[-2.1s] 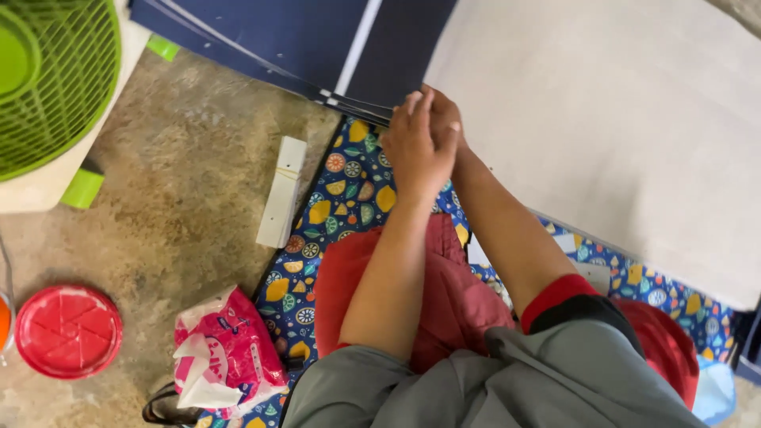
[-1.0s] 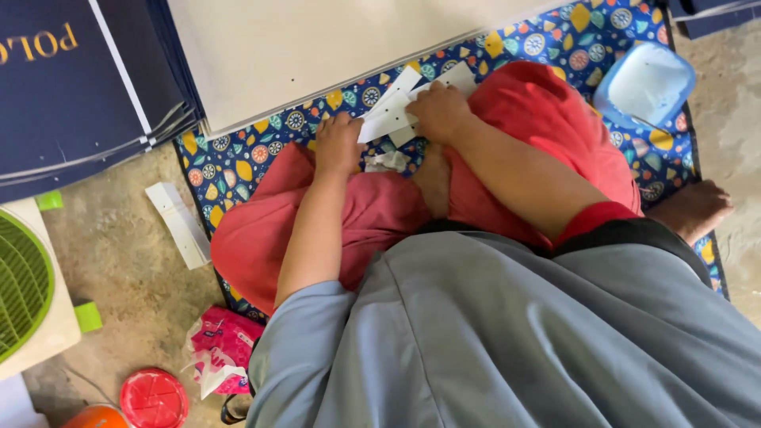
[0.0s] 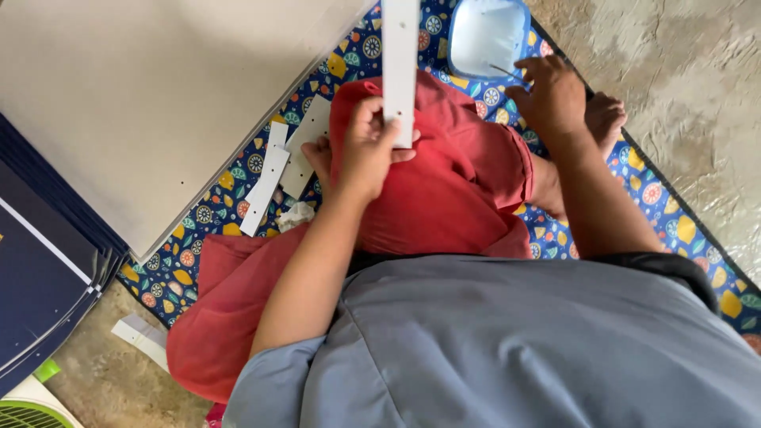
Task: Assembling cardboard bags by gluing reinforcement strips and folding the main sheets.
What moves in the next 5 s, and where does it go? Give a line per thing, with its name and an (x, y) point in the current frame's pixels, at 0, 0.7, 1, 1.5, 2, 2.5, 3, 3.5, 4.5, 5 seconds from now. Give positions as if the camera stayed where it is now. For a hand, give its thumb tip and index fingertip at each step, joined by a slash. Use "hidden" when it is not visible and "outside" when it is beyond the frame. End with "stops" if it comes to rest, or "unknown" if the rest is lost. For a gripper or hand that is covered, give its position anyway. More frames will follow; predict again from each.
white two-hole reinforcement strip: (400, 65) (407, 70) (411, 72) (410, 73) (410, 74) (409, 78) (410, 76) (410, 76) (410, 86) (408, 88)
thin glue applicator stick: (508, 74) (507, 62) (502, 63) (479, 52) (476, 62) (480, 70) (469, 83) (453, 69) (444, 71) (450, 62)
left hand: (395, 123)/(389, 101) (401, 129)/(391, 108) (400, 131)/(390, 109) (400, 133)/(392, 110) (401, 133)/(391, 110) (399, 135)/(390, 112) (400, 136)/(390, 113) (399, 134)/(388, 107) (391, 140)/(387, 110) (390, 141)/(387, 111)
right hand: (511, 89)/(518, 64) (511, 60)/(515, 54) (502, 70)/(500, 50) (484, 54)/(481, 45) (478, 61)/(482, 59) (491, 55)/(501, 73) (465, 81)/(476, 89) (490, 60)/(494, 62) (450, 81)/(455, 77) (463, 71)/(466, 72)

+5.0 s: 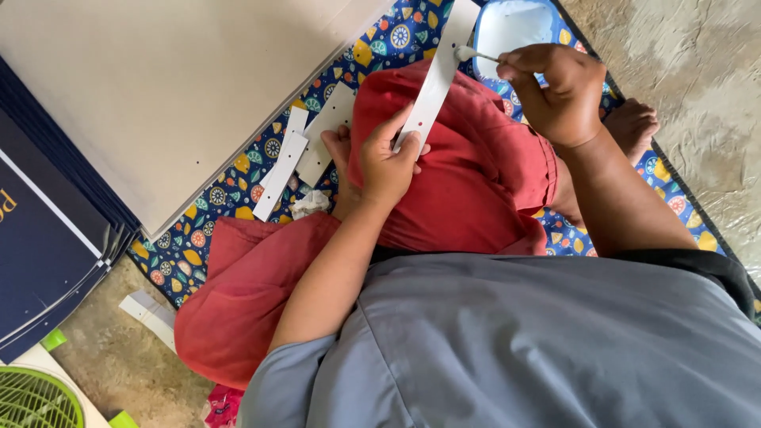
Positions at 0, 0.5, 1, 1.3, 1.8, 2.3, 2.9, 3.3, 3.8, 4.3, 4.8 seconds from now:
white two-hole reinforcement strip: (438, 81) (439, 80) (438, 82) (442, 80) (440, 82) (441, 87) (432, 76) (261, 102) (200, 160) (157, 201) (201, 172)
thin glue applicator stick: (487, 57) (473, 90) (473, 80) (443, 125) (467, 92) (482, 78) (521, 58) (499, 92) stops
left hand: (413, 136)/(412, 104) (414, 137)/(412, 105) (414, 139)/(412, 107) (415, 138)/(413, 106) (416, 140)/(414, 109) (418, 142)/(414, 112) (409, 139)/(403, 107) (298, 162)/(271, 145) (229, 198)/(222, 173) (190, 229)/(188, 209) (229, 199)/(244, 205)
right hand: (500, 68)/(503, 69) (481, 96)/(486, 99) (483, 91)/(495, 93) (451, 139)/(460, 136) (471, 106)/(484, 105) (494, 85)/(504, 90) (526, 53)/(530, 52) (536, 62)/(551, 24) (216, 195)/(192, 168) (165, 216)/(162, 198) (174, 251)/(165, 218)

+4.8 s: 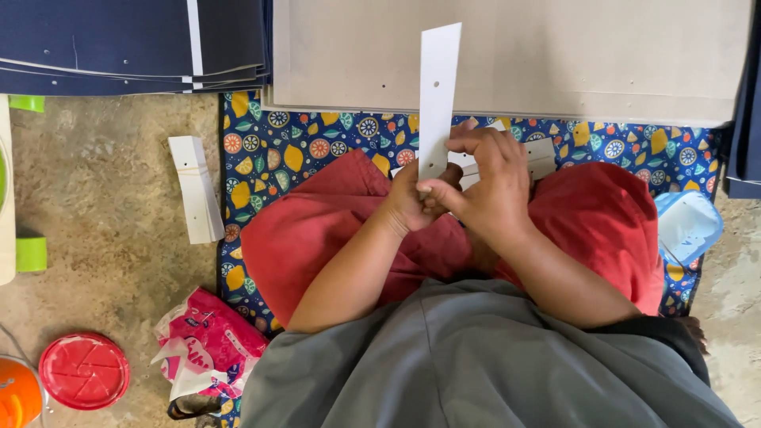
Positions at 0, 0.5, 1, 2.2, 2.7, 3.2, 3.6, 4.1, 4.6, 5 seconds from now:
white two-hole reinforcement strip: (436, 107) (475, 78) (465, 80) (484, 58) (485, 61) (477, 60) (467, 63) (475, 62) (433, 78) (381, 84)
large beige cardboard sheet: (505, 57) (505, 57) (505, 57) (521, 63) (519, 73) (518, 66) (520, 62) (510, 64) (517, 69) (504, 69)
left hand: (432, 151)/(441, 169) (366, 105)/(349, 82) (353, 116)/(354, 78) (372, 115)/(379, 96) (369, 130)/(374, 96) (372, 103)/(375, 105) (376, 83)/(348, 70) (352, 83)/(361, 87) (371, 113)/(384, 114) (372, 116)/(384, 113)
right hand: (419, 177)/(451, 146) (487, 115)/(516, 81) (475, 120)/(498, 76) (478, 110)/(496, 78) (478, 111)/(497, 78) (472, 114)/(489, 81) (461, 120)/(473, 89) (467, 116)/(478, 86) (437, 94)/(438, 60) (383, 90)/(388, 56)

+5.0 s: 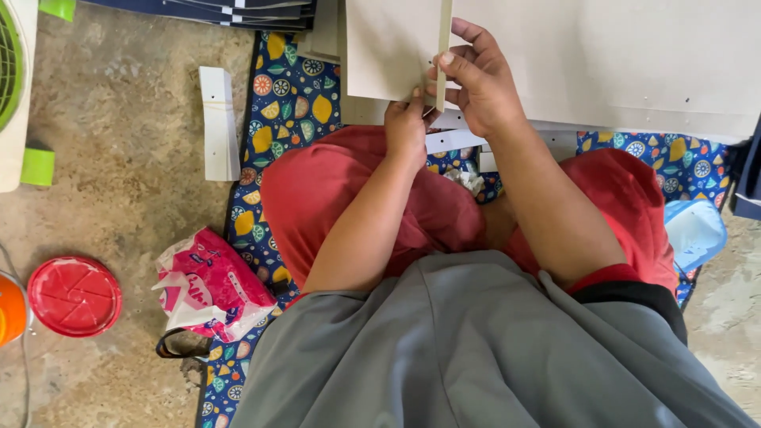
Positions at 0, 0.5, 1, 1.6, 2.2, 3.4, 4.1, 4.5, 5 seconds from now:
white two-hole reinforcement strip: (444, 53) (450, 62) (447, 102) (450, 106) (450, 116) (448, 118) (441, 104) (417, 63) (408, 60)
large beige cardboard sheet: (565, 57) (556, 66) (552, 76) (549, 85) (539, 101) (537, 99) (536, 93) (536, 69) (530, 71)
left hand: (416, 90)/(427, 90) (408, 94)/(418, 99) (398, 96)/(413, 102) (406, 107)/(405, 111) (396, 115)/(385, 114) (394, 117)/(385, 116) (393, 96)/(388, 97) (371, 56)/(375, 53) (370, 51)/(370, 54)
right hand: (447, 59)/(454, 26) (469, 104)/(479, 56) (474, 122)/(470, 85) (474, 128)/(470, 90) (498, 123)/(491, 138) (491, 119)/(493, 136) (482, 109)/(483, 126) (464, 87)/(455, 96) (441, 89)/(429, 69)

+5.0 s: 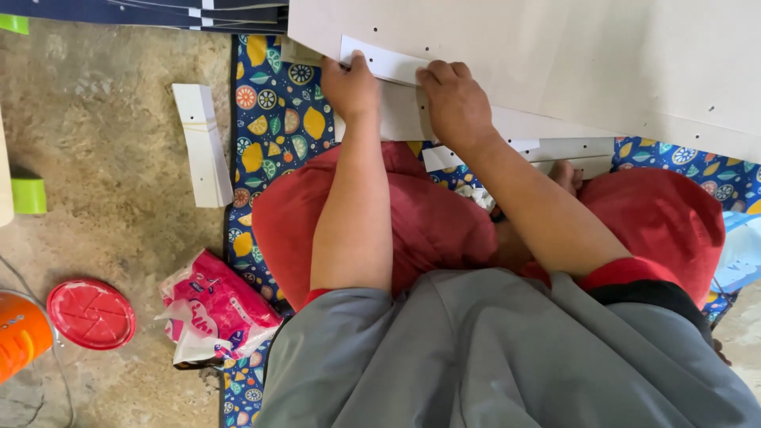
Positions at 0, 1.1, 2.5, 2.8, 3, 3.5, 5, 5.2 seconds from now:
white two-hole reinforcement strip: (396, 67) (396, 63) (386, 76) (427, 78) stops
white two-hole reinforcement strip: hidden hidden hidden hidden hidden hidden (610, 245) (584, 212)
small bunch of white strips: hidden hidden hidden hidden hidden hidden (617, 248) (624, 231)
large beige cardboard sheet: (541, 59) (536, 53) (666, 92) (701, 129) stops
crumpled white tissue: (478, 196) (451, 129) (463, 160) stops
left hand: (353, 56)/(354, 58) (350, 54)/(332, 45) (316, 48)/(284, 50) (348, 134)/(335, 72) (493, 153)/(500, 130) (485, 165)/(495, 155) (589, 262)/(604, 220) (579, 237)/(592, 197)
right hand: (436, 94)/(421, 72) (467, 121)/(462, 109) (530, 215)/(520, 183) (724, 236)/(734, 227) (735, 237)/(747, 233) (722, 232)/(733, 224) (623, 263)/(651, 209) (627, 234)/(661, 190)

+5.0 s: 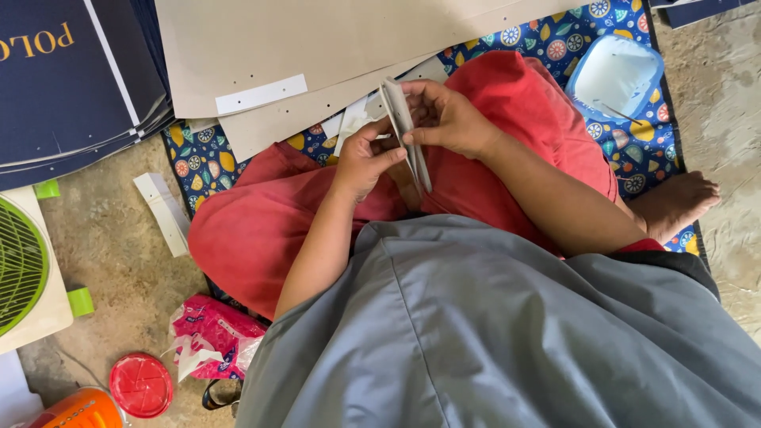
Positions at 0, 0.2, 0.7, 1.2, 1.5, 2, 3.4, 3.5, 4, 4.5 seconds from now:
white two-hole reinforcement strip: (401, 133) (368, 120) (367, 124) (536, 66) (531, 169) (521, 117) (575, 62) (575, 60) (581, 64) (574, 66)
small bunch of white strips: (410, 133) (413, 118) (398, 117) stops
thin glue applicator stick: (621, 114) (621, 114) (621, 114) (621, 114) (645, 96) (654, 101) (634, 88) (648, 82) (666, 65) (639, 80)
left hand: (401, 155)/(397, 119) (377, 140)/(370, 107) (374, 128)/(377, 123) (518, 75)/(525, 67) (535, 177)/(543, 163) (486, 148)/(481, 140) (532, 111)/(543, 85) (532, 111)/(543, 84) (533, 110)/(547, 75) (526, 109)/(542, 76)
right hand: (410, 141)/(398, 90) (419, 120)/(410, 74) (496, 65)/(500, 49) (628, 110)/(658, 111) (624, 114)/(642, 101) (635, 107)/(640, 101) (626, 93)/(626, 97) (647, 90)/(643, 98) (625, 93)/(632, 94) (589, 106)/(587, 110)

